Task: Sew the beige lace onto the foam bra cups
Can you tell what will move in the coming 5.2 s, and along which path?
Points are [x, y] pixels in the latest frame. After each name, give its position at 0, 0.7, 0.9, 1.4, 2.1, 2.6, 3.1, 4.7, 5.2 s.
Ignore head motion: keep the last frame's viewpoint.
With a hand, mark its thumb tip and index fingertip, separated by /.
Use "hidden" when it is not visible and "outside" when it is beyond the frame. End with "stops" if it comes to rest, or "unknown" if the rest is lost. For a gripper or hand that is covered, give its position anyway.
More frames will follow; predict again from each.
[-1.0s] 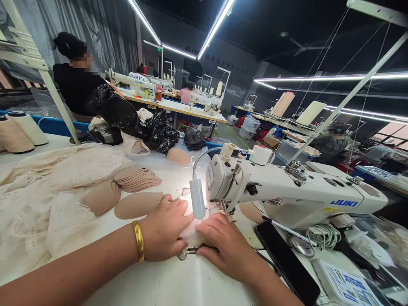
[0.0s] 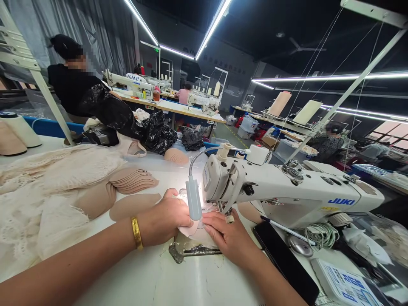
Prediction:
lace-covered foam bra cup: [193, 224] [196, 221] [196, 222] [196, 222] [194, 220] [191, 213] [190, 201] [182, 196] [182, 196]
right hand: [208, 226]/[201, 224] [216, 219]/[210, 219] [216, 217]/[212, 217] [216, 219]/[212, 219] [213, 226]/[206, 225] [209, 234]/[200, 238] [209, 227]/[201, 223] [164, 291]/[167, 286] [174, 283]/[176, 288]

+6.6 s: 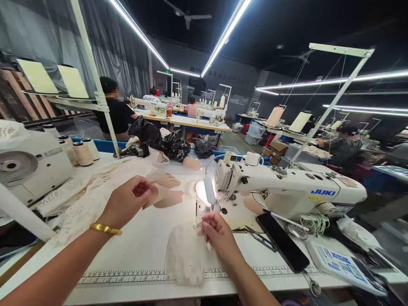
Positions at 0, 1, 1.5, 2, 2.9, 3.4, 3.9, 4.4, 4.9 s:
beige lace piece: [186, 253] [189, 250] [194, 211] [205, 213] [206, 216] [206, 217] [207, 214] [204, 217] [185, 235]
beige foam cup pad: [150, 195] [183, 245] [204, 217] [208, 218] [209, 215] [209, 212] [210, 210] [205, 216] [188, 238]
left hand: [155, 191]/[152, 191] [193, 254]/[185, 237] [193, 228]/[196, 230] [200, 216]/[199, 226] [206, 213]/[208, 219] [208, 209]/[207, 214] [208, 208]/[207, 211] [196, 219]/[204, 218] [176, 242]/[186, 251]

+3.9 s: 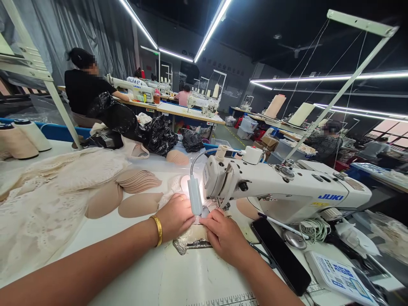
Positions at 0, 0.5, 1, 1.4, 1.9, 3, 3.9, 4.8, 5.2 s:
beige lace piece: [191, 224] [187, 232] [152, 273] [169, 282] [167, 303] [167, 292] [202, 252] [202, 241] [201, 239]
beige foam cup pad: [196, 218] [189, 230] [157, 279] [175, 292] outside [165, 301] [201, 232] [200, 224] [197, 221]
left hand: [193, 216]/[192, 219] [175, 234]/[187, 233] [128, 303]/[153, 298] [149, 265]/[153, 252] [163, 267]/[176, 260] [170, 255]/[182, 258] [187, 246]/[182, 256] [187, 232]/[183, 239] [174, 229]/[180, 239]
right hand: [211, 228]/[201, 227] [191, 235]/[192, 221] [171, 287]/[182, 248] [190, 287]/[203, 247] [188, 292]/[198, 256] unknown

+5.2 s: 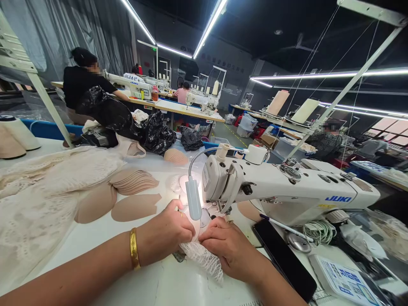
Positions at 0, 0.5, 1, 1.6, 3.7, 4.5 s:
beige lace piece: [200, 245] [202, 231] [202, 222] [199, 224] [200, 224] [193, 210]
left hand: [171, 234]/[178, 245] [185, 220]/[185, 234] [190, 223]/[188, 233] [180, 247]/[188, 244] [182, 228]/[188, 235] [186, 217]/[188, 225]
right hand: [216, 243]/[202, 253] [223, 231]/[208, 231] [222, 221]/[213, 226] [216, 231]/[205, 235] [219, 225]/[207, 224] [213, 230]/[201, 226]

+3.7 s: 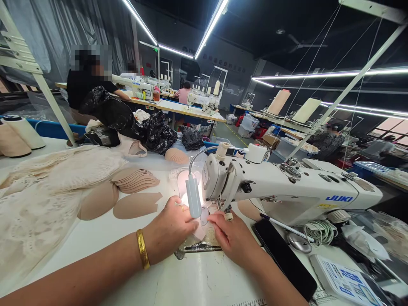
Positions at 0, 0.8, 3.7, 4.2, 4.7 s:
beige lace piece: [200, 223] [193, 209] hidden hidden hidden
metal scissors: hidden hidden [253, 259] [253, 259] [244, 252]
left hand: [182, 226]/[188, 234] [186, 215]/[188, 224] [40, 199]/[41, 191] unknown

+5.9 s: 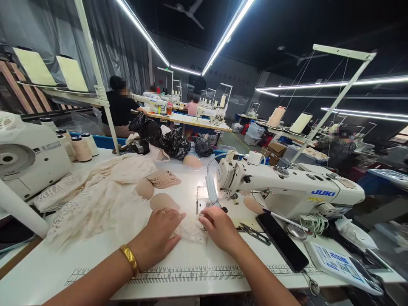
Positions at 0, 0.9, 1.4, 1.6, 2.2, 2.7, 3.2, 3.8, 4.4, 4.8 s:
beige lace piece: [186, 228] [178, 237] [189, 238] [186, 247] [198, 214] [204, 216] [207, 218] [209, 218] [208, 216] [210, 208]
beige foam cup pad: [164, 202] [177, 218] [186, 228] [183, 242] [197, 212] [205, 214] [209, 215] [211, 215] [211, 212] [211, 205]
right hand: [202, 219]/[202, 221] [195, 220]/[194, 217] [197, 211]/[194, 214] [193, 222]/[192, 215] [211, 218]/[203, 216] [217, 216]/[209, 220] [215, 223]/[212, 229] [216, 223]/[212, 230] [219, 216]/[213, 218] [220, 215]/[213, 212]

